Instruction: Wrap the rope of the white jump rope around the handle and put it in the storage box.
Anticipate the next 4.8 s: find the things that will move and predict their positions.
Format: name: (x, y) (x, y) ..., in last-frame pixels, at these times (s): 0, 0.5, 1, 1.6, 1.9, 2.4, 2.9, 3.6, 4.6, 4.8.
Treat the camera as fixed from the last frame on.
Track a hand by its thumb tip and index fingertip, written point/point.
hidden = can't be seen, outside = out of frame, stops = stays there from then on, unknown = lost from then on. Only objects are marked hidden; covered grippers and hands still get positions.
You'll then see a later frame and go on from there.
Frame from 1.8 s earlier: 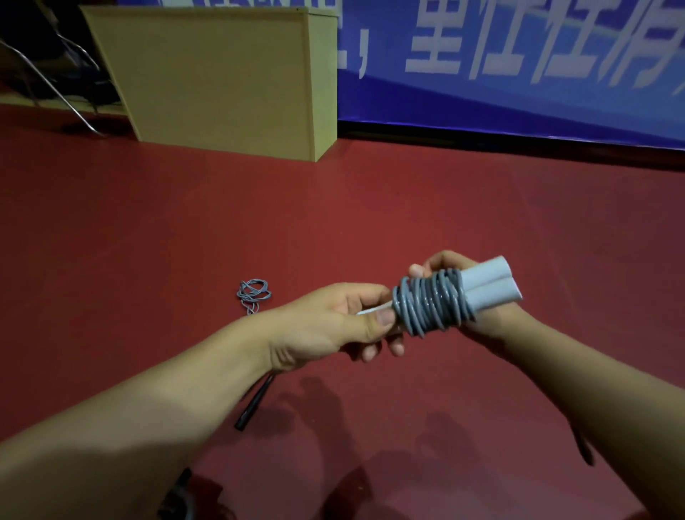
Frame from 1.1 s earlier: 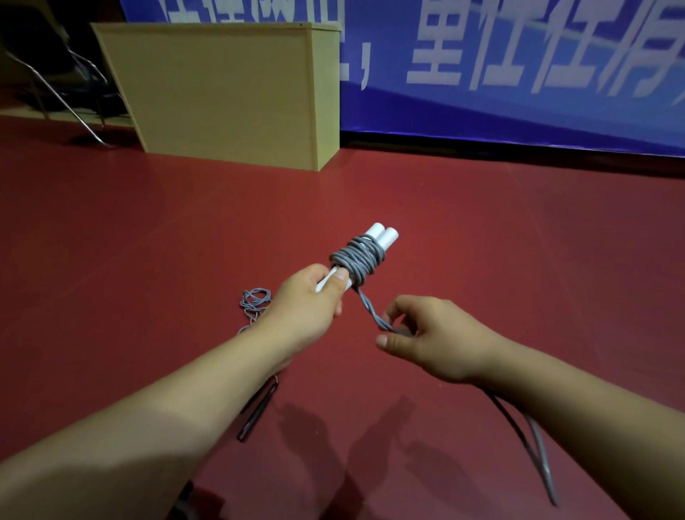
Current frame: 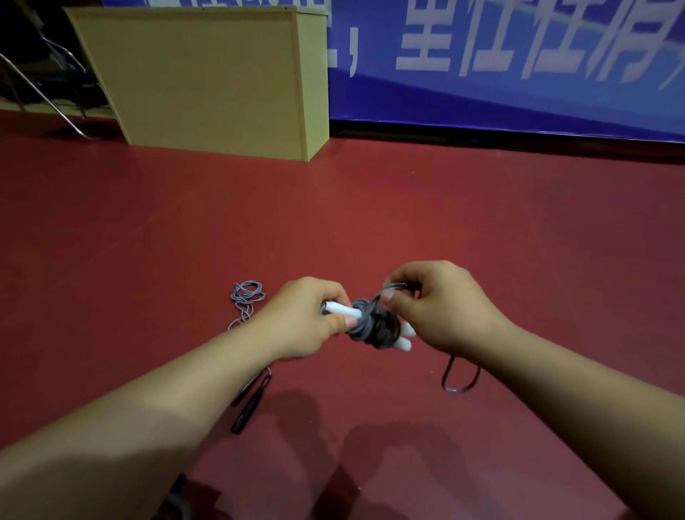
white-handled jump rope: (374, 324) (408, 342) (373, 256) (340, 290) (340, 295) (372, 346) (406, 342) (374, 267) (369, 338) (379, 345)
left hand: (354, 319)/(344, 321) (373, 325)/(378, 328) (346, 273)/(353, 278) (323, 277)/(310, 289) (327, 288)/(312, 293) (352, 312)/(351, 323) (371, 298)/(370, 310) (345, 271)/(349, 276) (357, 314)/(349, 317) (358, 313)/(362, 315)
right hand: (387, 290)/(384, 293) (391, 302)/(399, 308) (369, 316)/(359, 321) (353, 325)/(382, 340) (368, 304)/(372, 316) (388, 287)/(400, 300) (392, 290)/(403, 296) (356, 318)/(364, 327) (374, 312)/(379, 335) (379, 300)/(384, 319)

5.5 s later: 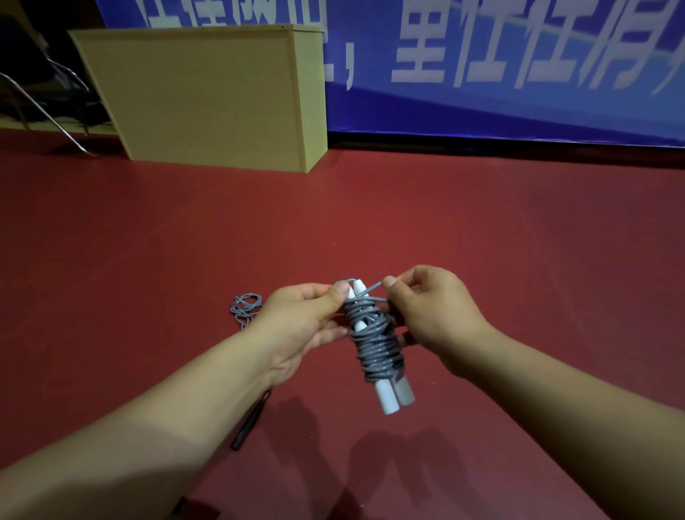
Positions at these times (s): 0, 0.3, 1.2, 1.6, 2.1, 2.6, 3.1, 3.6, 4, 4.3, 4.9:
white-handled jump rope: (375, 341) (373, 322) (342, 324) (348, 336) (351, 340) (357, 344) (358, 338) (366, 335) (366, 344) (355, 346) (357, 342)
left hand: (349, 286)/(353, 293) (367, 280)/(380, 278) (371, 253)/(380, 290) (389, 294)/(377, 297) (363, 277)/(357, 302) (365, 282)/(358, 306) (360, 272)/(358, 299) (368, 275)/(374, 294) (380, 282)/(369, 306) (371, 288)/(363, 307) (375, 288)/(354, 309)
right hand: (381, 275)/(389, 295) (388, 260)/(389, 273) (382, 266)/(392, 282) (393, 278)/(400, 291) (392, 264)/(384, 273) (376, 274)/(376, 276) (377, 285)/(382, 289) (380, 274)/(387, 277) (383, 274)/(384, 284) (378, 272)/(382, 283) (377, 269)/(380, 282)

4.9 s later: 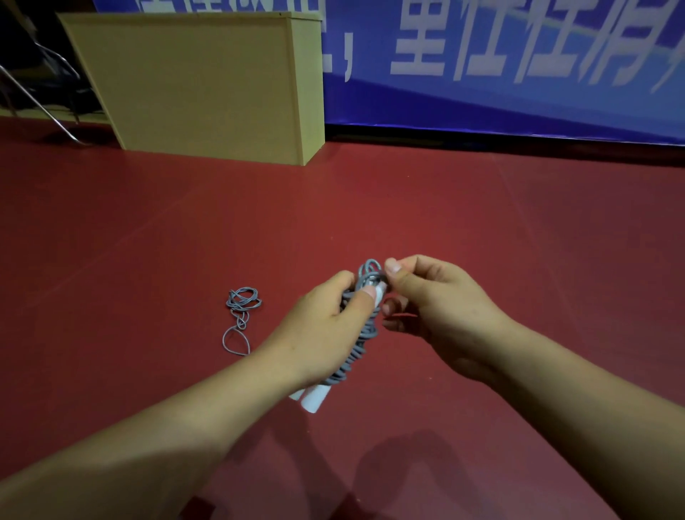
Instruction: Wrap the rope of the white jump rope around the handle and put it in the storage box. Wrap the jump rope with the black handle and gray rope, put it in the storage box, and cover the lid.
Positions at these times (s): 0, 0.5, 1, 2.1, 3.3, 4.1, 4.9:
white-handled jump rope: (356, 339) (348, 351) (224, 367) outside stops
black-handled gray jump rope: (240, 321) (240, 321) (240, 321) (240, 321) (227, 352) (311, 326) (333, 281)
left hand: (377, 284)/(354, 305) (379, 297)/(356, 323) (244, 297)/(240, 327) outside (247, 416)/(237, 416) (284, 297)/(297, 281) (324, 240)/(338, 252)
right hand: (379, 264)/(382, 278) (377, 280)/(381, 281) (252, 273)/(248, 271) (143, 511)/(125, 511) (268, 375)/(271, 386) (316, 277)/(321, 323) (354, 266)/(337, 299)

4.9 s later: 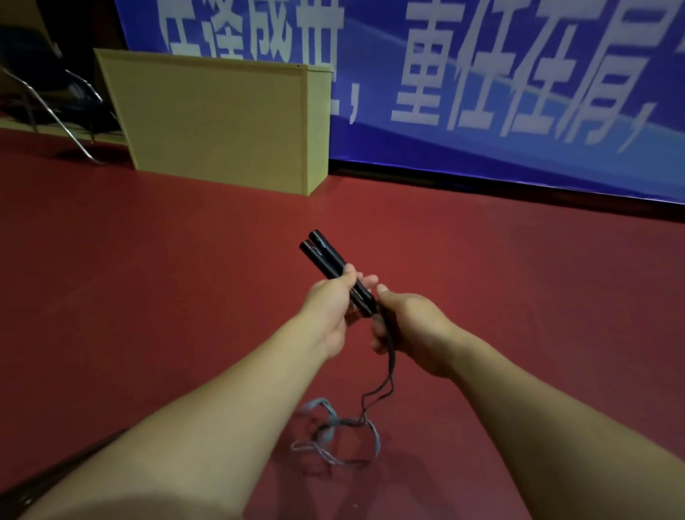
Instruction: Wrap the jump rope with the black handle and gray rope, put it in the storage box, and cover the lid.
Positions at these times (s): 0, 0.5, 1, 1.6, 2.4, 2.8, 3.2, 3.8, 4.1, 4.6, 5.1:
black-handled gray jump rope: (355, 298) (344, 331) (385, 335) (417, 326) (393, 334) (396, 339) (393, 334) (333, 295) (326, 297) (320, 293) (360, 357)
left hand: (351, 265)/(361, 275) (332, 286)/(335, 294) (385, 341)/(383, 347) (417, 321)/(408, 337) (380, 330)/(374, 355) (393, 338)/(393, 367) (390, 344)/(396, 354) (332, 293)/(334, 302) (324, 296)/(325, 307) (318, 293)/(319, 302) (350, 364)/(347, 372)
right hand: (374, 286)/(360, 311) (413, 363)/(434, 374) (426, 318)/(417, 308) (412, 285)/(421, 307) (433, 324)/(438, 325) (422, 302)/(433, 311) (401, 296)/(411, 315) (363, 330)/(363, 332) (366, 343)/(364, 349) (371, 345)/(374, 348) (366, 321)/(362, 322)

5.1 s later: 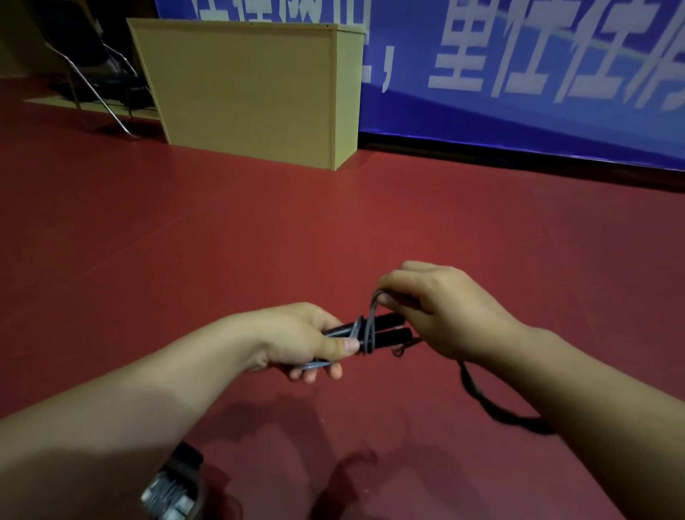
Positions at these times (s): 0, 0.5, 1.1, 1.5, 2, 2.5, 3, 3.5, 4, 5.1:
black-handled gray jump rope: (366, 336) (404, 350) (393, 343) (397, 361) (383, 268) (356, 258) (339, 250) (301, 255) (277, 266) (314, 259)
left hand: (358, 343)/(354, 352) (391, 358)/(385, 368) (381, 355)/(372, 363) (385, 374)/(373, 377) (384, 279)/(387, 291) (356, 268)/(358, 282) (342, 254)/(355, 265) (301, 252)/(309, 264) (277, 263)/(281, 273) (320, 261)/(329, 273)
right hand: (377, 295)/(374, 296) (401, 304)/(410, 302) (410, 301)/(424, 299) (396, 312)/(409, 306) (386, 290)/(385, 300) (390, 317)/(387, 312) (388, 313)/(389, 309) (445, 274)/(442, 281) (431, 262)/(463, 289) (445, 258)/(445, 275)

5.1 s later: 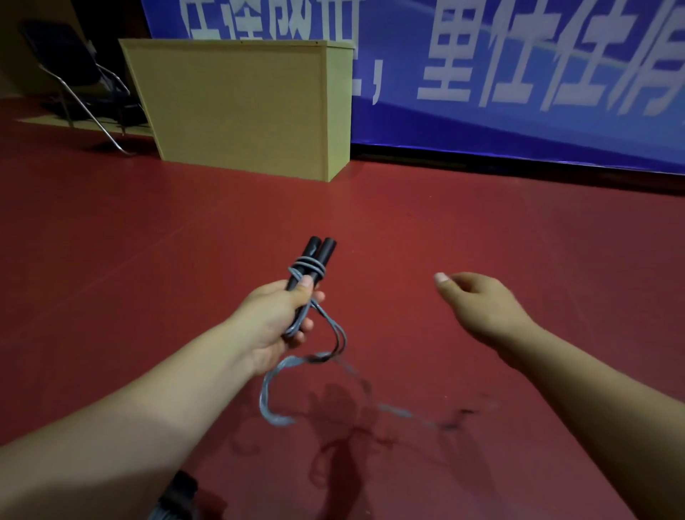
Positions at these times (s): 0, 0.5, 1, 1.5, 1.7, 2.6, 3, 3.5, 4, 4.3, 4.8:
black-handled gray jump rope: (307, 277) (339, 270) (326, 277) (310, 285) (320, 290) (408, 334) (394, 281) (351, 285) (318, 282) (340, 311) (396, 354)
left hand: (313, 279)/(322, 291) (341, 276)/(357, 281) (322, 284)/(319, 294) (307, 292)/(305, 302) (318, 299)/(313, 305) (402, 349)/(401, 355) (372, 275)/(394, 293) (340, 295)/(346, 309) (306, 290)/(315, 297) (325, 320)/(327, 323) (375, 362)/(381, 368)
right hand: (439, 272)/(439, 288) (368, 310)/(376, 306) (368, 318)/(368, 328) (371, 338)/(377, 346) (360, 337)/(370, 330) (404, 286)/(437, 306) (408, 286)/(424, 297) (399, 327)/(381, 327) (389, 338)/(389, 338) (385, 317)/(383, 326) (397, 308)/(419, 308)

